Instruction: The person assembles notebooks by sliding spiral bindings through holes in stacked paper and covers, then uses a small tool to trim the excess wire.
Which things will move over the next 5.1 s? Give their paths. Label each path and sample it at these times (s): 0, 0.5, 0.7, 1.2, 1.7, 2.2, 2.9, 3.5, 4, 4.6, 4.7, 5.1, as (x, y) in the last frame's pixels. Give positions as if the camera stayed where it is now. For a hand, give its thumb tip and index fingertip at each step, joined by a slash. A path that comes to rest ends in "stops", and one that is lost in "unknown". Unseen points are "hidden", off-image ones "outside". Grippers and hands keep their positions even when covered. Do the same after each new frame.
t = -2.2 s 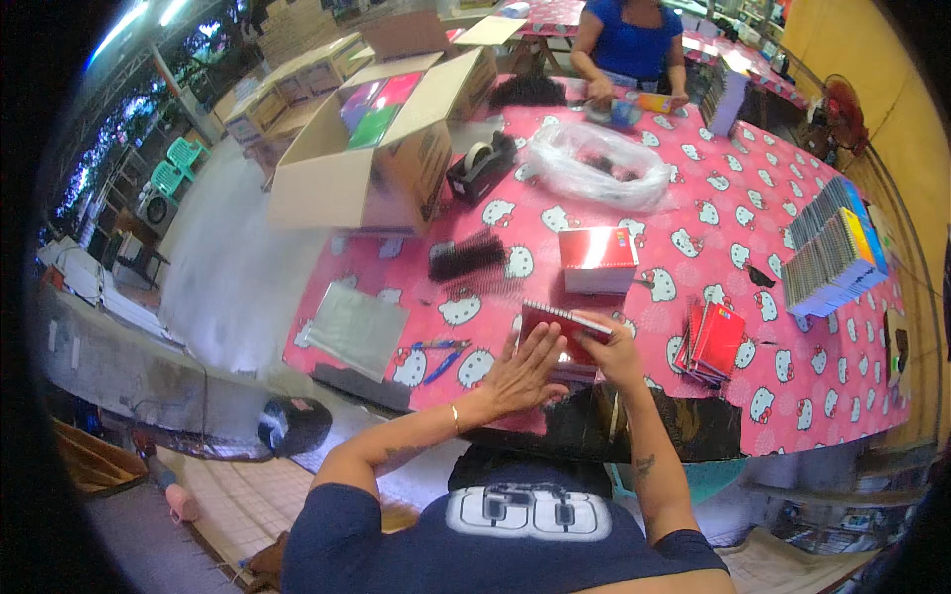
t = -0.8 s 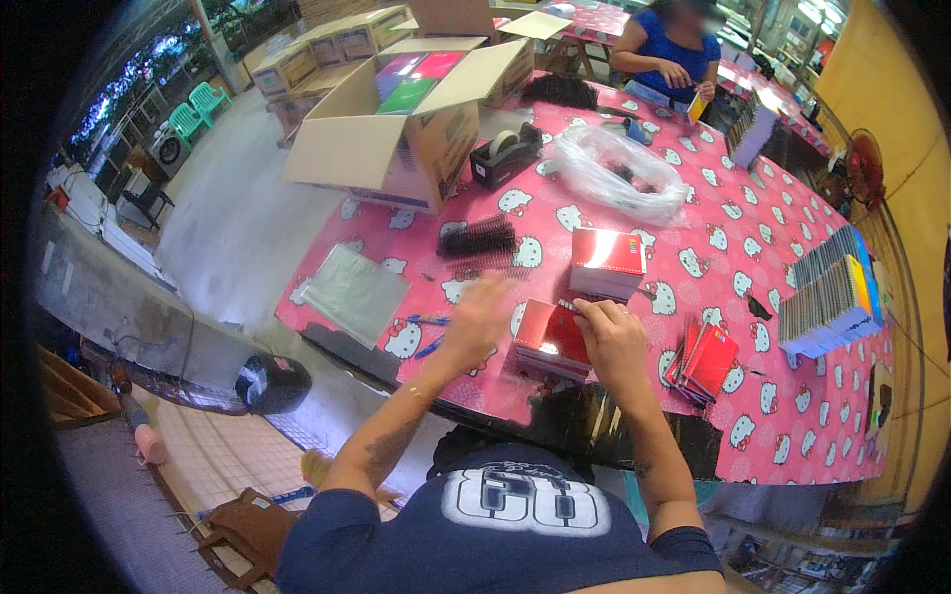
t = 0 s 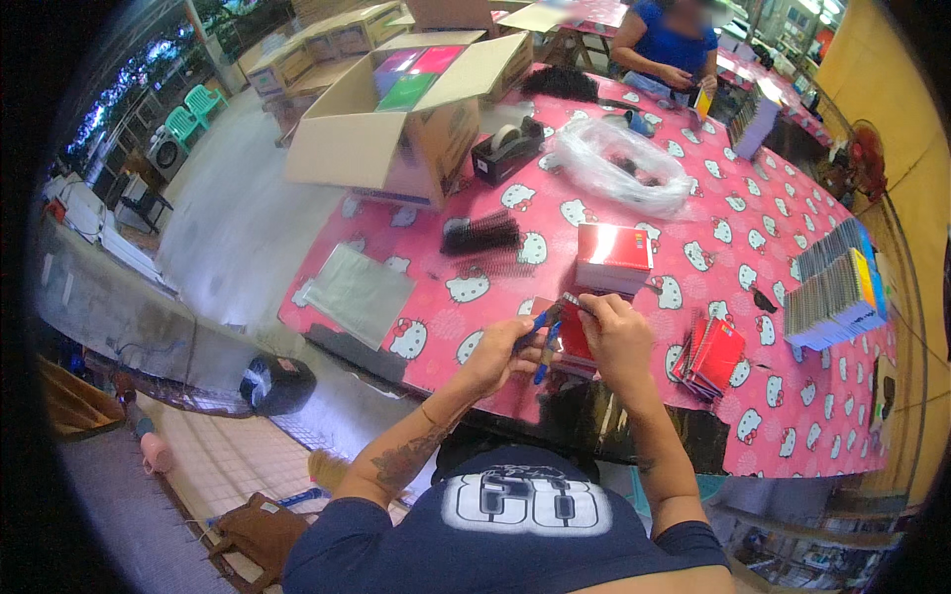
blue-handled pliers: (542, 334) (476, 324) (472, 335) (449, 335) stops
red notebook: (575, 330) (620, 320) (740, 342) (717, 349) stops
red notebook: (548, 327) (548, 327) (548, 327) (565, 323) (575, 340) (580, 339) (584, 343) (583, 342) (580, 339) (579, 337) (581, 338) (575, 331)
black spiral coil: hidden hidden hidden hidden (490, 264) (502, 262) (508, 282) (522, 285) (528, 285) (536, 288) (535, 284) (544, 287)
left hand: (525, 318)/(545, 328) (474, 336)/(479, 312) (474, 340)/(474, 314) (548, 333)/(563, 318) (511, 266)/(511, 254) (521, 274)/(524, 264) (539, 300)/(545, 286) (550, 308)/(551, 295) (553, 314)/(562, 284) (559, 310)/(567, 291) (561, 326)/(570, 286) (559, 362)/(564, 303)
right hand: (584, 313)/(587, 300) (634, 308)/(640, 292) (760, 331)/(762, 322) (664, 345)/(669, 319) (593, 339)/(603, 321) (590, 336)/(590, 319) (589, 342)/(589, 326) (587, 340)/(587, 322) (584, 337)/(585, 319) stops

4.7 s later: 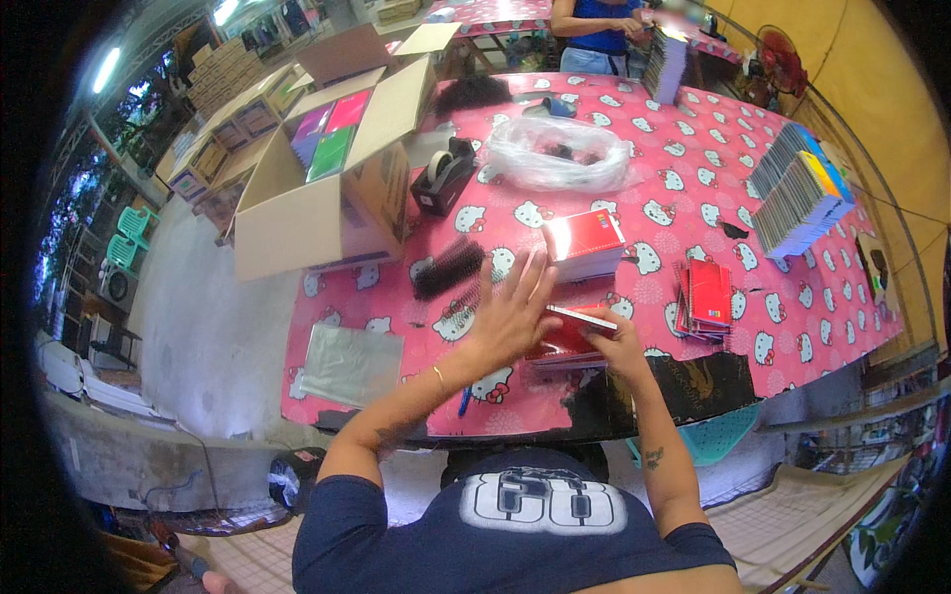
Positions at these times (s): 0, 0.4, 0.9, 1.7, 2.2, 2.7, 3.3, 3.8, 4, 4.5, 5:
blue-handled pliers: (465, 396) (465, 396) (465, 396) (465, 396) (465, 396) (465, 396) (532, 363) (551, 335) (496, 341) (456, 390) (456, 390)
red notebook: (575, 330) (568, 326) (564, 322) (563, 319) (584, 333) (603, 328) (568, 332) (572, 331) (590, 308) (708, 292) (708, 293)
black spiral coil: (517, 300) (527, 299) (554, 300) (563, 304) hidden hidden hidden hidden hidden hidden hidden
left hand: (557, 329)/(551, 289) (568, 363)/(552, 306) (573, 362)/(557, 305) (601, 371)/(594, 311) (591, 324)/(591, 312) (531, 322)/(516, 296) (506, 345)/(523, 351) (537, 330)/(536, 319) (488, 354)/(490, 339) (542, 368)/(555, 346) (483, 296)/(481, 282)
right hand: (581, 333)/(576, 314) (578, 329)/(572, 309) (573, 326)/(568, 306) (584, 332)/(575, 310) (592, 327)/(585, 305) (621, 333)/(619, 313) (570, 315)/(574, 306) (572, 317)/(575, 306) (601, 298)/(606, 286) (698, 279)/(720, 259) (592, 331)/(597, 313)

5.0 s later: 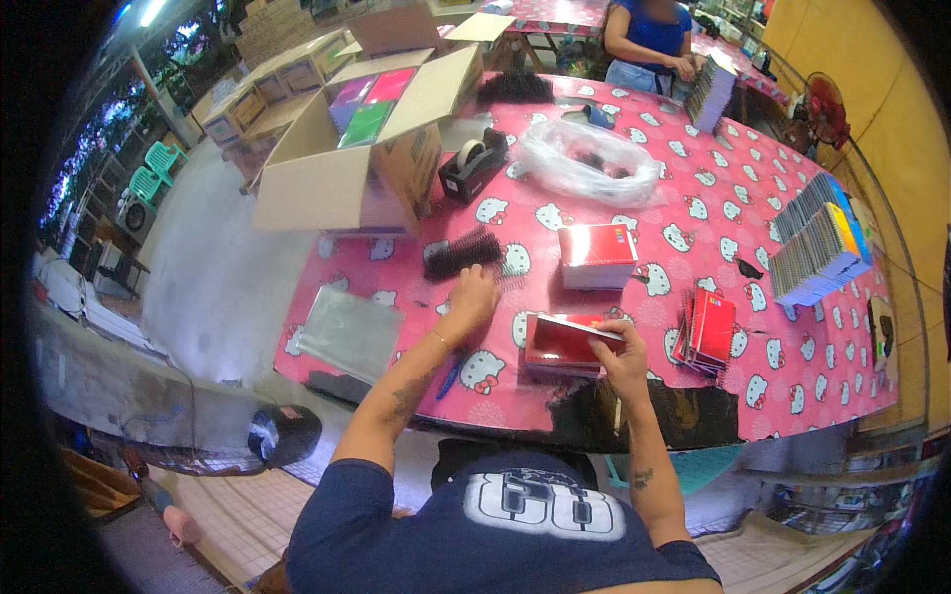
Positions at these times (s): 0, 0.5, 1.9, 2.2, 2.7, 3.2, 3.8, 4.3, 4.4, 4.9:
black spiral coil: (483, 281) (504, 300) (519, 301) (516, 313) (519, 297) (521, 293) (519, 297) (515, 309) (512, 310) (521, 313)
left hand: (495, 287)/(496, 274) (523, 313)/(528, 299) (548, 324)/(553, 302) (552, 359)/(536, 310) (547, 318)/(552, 303) (554, 318)/(557, 282) (551, 327)/(548, 294) (538, 325)/(538, 309) stops
right hand: (593, 341)/(601, 325) (591, 342)/(589, 327) (589, 342)/(587, 326) (584, 339)/(582, 323) (584, 335)/(582, 320) (584, 336)/(583, 322) (582, 335)/(580, 319) (581, 338)/(584, 312) (577, 332)/(583, 301) (560, 330)/(563, 314)

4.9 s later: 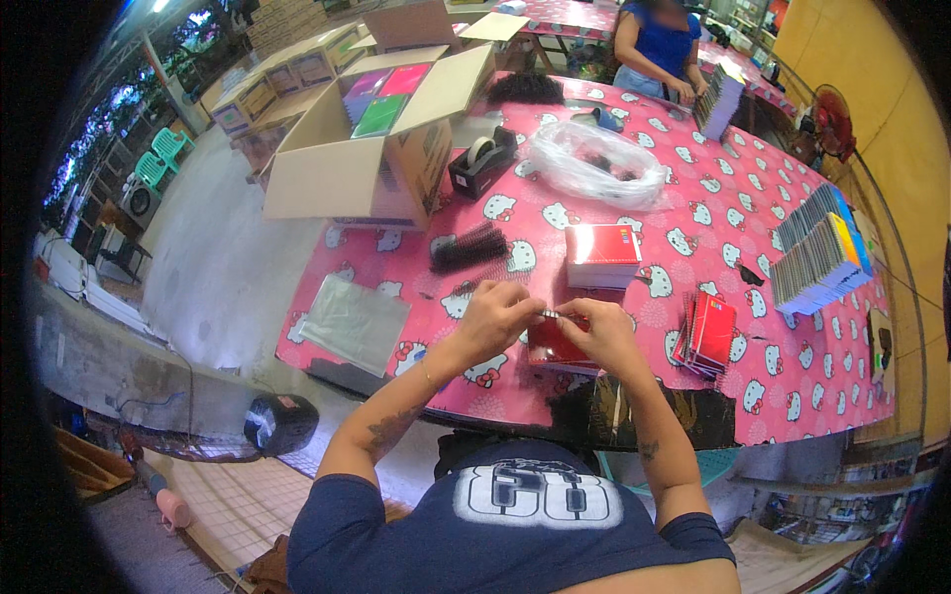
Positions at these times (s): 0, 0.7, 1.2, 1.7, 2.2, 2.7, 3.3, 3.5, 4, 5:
blue-handled pliers: (454, 363) (454, 363) (454, 363) (454, 363) (454, 363) (454, 363) (451, 359) (460, 345) (535, 358) (467, 366)
red notebook: (559, 333) (577, 330) (581, 336) (586, 334) (574, 331) (584, 325) (571, 340) (564, 339) (565, 344) (727, 323)
black spiral coil: (523, 307) (517, 295) (534, 305) (543, 304) (548, 310) (575, 304) hidden hidden hidden hidden
left hand: (542, 323)/(541, 308) (563, 358)/(553, 309) (579, 351)/(562, 290) (585, 347)/(569, 289) (596, 353)/(584, 297) (589, 356)/(570, 319) (463, 376)/(457, 346) (467, 352)/(473, 344) (526, 344)/(539, 345) (543, 360)/(560, 343)
right hand: (561, 325)/(564, 310) (575, 337)/(570, 320) (572, 337)/(568, 318) (574, 331)/(570, 312) (574, 338)/(568, 314) (564, 353)/(578, 299) (580, 324)/(582, 313) (580, 330)/(584, 319) (579, 336)/(583, 325) (700, 324)/(695, 318)

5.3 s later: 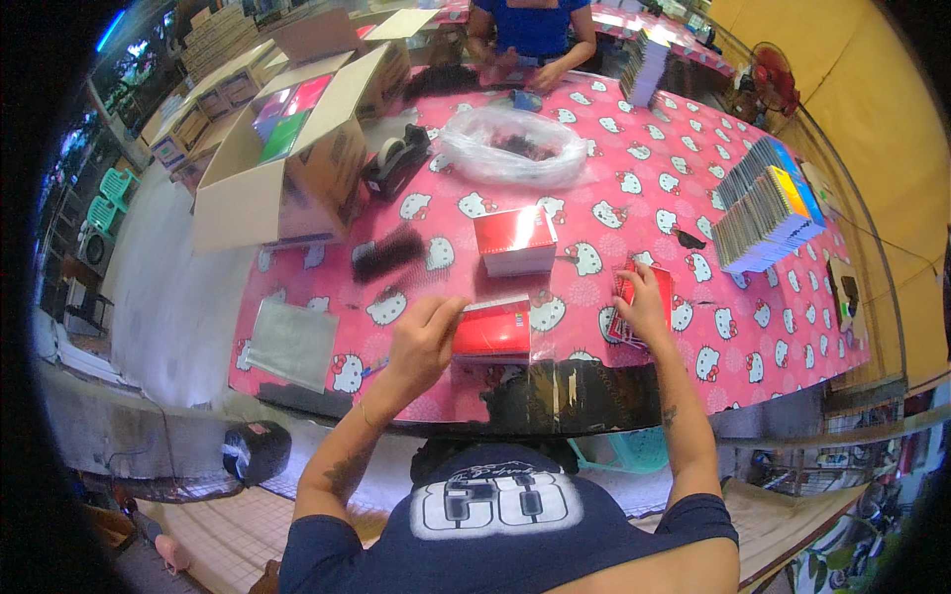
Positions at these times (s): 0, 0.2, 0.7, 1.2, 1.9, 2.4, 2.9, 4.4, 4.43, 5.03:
red notebook: (490, 321) (499, 330) (516, 333) (518, 323) (514, 325) (513, 325) (519, 322) (515, 313) (519, 319) (507, 304)
black spiral coil: hidden hidden (412, 279) (413, 289) (417, 305) (429, 298) (451, 292) (485, 299) (490, 301) (498, 299)
left hand: (457, 320)/(468, 302) (465, 331)/(476, 311) (423, 279)/(417, 265) (424, 300)/(423, 289) (446, 311)/(446, 295) (469, 319)/(472, 292) (492, 351)/(472, 300) (527, 345)/(519, 287) (534, 331)/(525, 271) (498, 356)/(493, 313)
right hand: (625, 298)/(624, 277) (595, 314)/(599, 284) (515, 335)/(519, 323) (517, 334)/(515, 317) (516, 335)/(514, 319) (516, 335)/(514, 318) (514, 331)/(511, 310) (508, 334)/(501, 310) (509, 338)/(501, 314) (486, 341)/(503, 292)

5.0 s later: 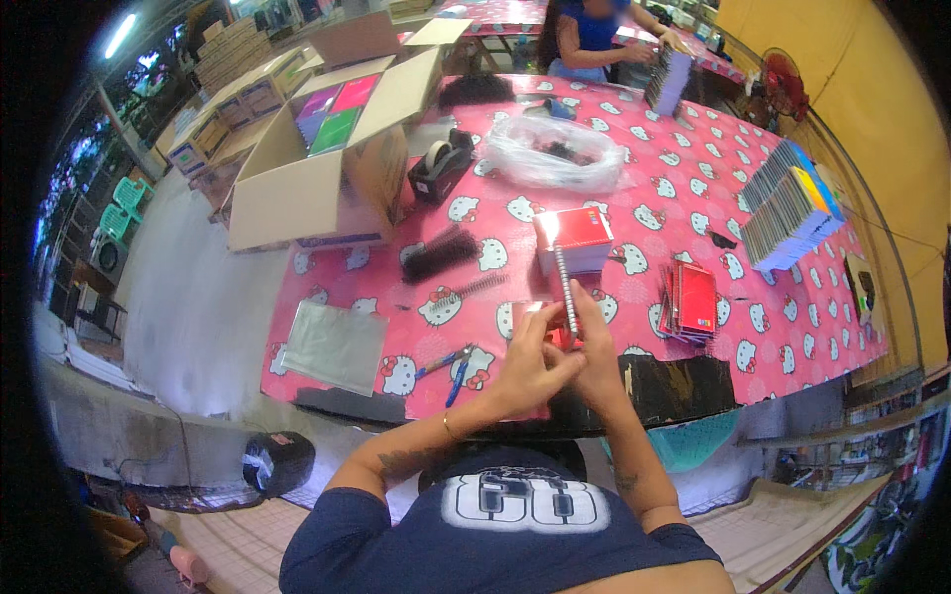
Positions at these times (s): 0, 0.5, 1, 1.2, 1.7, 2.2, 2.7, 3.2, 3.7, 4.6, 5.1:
blue-handled pliers: (453, 367) (453, 367) (453, 367) (444, 354) (512, 332) (512, 323) (463, 366) stops
red notebook: (565, 300) (565, 307) (544, 326) (542, 325) (549, 323) (551, 320) (693, 297) stops
red notebook: hidden hidden (532, 329) (532, 329) (532, 329) (532, 329) (532, 329) (567, 323) (559, 325) (562, 323) (536, 329)
black spiral coil: (467, 290) (467, 290) (467, 290) (467, 290) (467, 290) (467, 290) (467, 290) (471, 286) (476, 281) (490, 303) (502, 297)
left hand: (569, 346)/(560, 305) (548, 336)/(554, 302) (459, 389)/(446, 359) (459, 371)/(443, 344) (500, 321)/(521, 331) (508, 328)/(518, 315) (532, 357)/(543, 338) (515, 281)/(517, 266) (499, 284)/(498, 273) (516, 306)/(516, 296) (520, 304)/(522, 271)
right hand: (556, 333)/(572, 284) (556, 352)/(556, 292) (554, 317)/(557, 303) (555, 312)/(558, 299) (554, 310)/(558, 299) (561, 308)/(565, 298) (713, 285)/(730, 279) (578, 326)/(591, 303) (572, 330)/(571, 314) (572, 330)/(571, 313) (562, 327)/(559, 312)

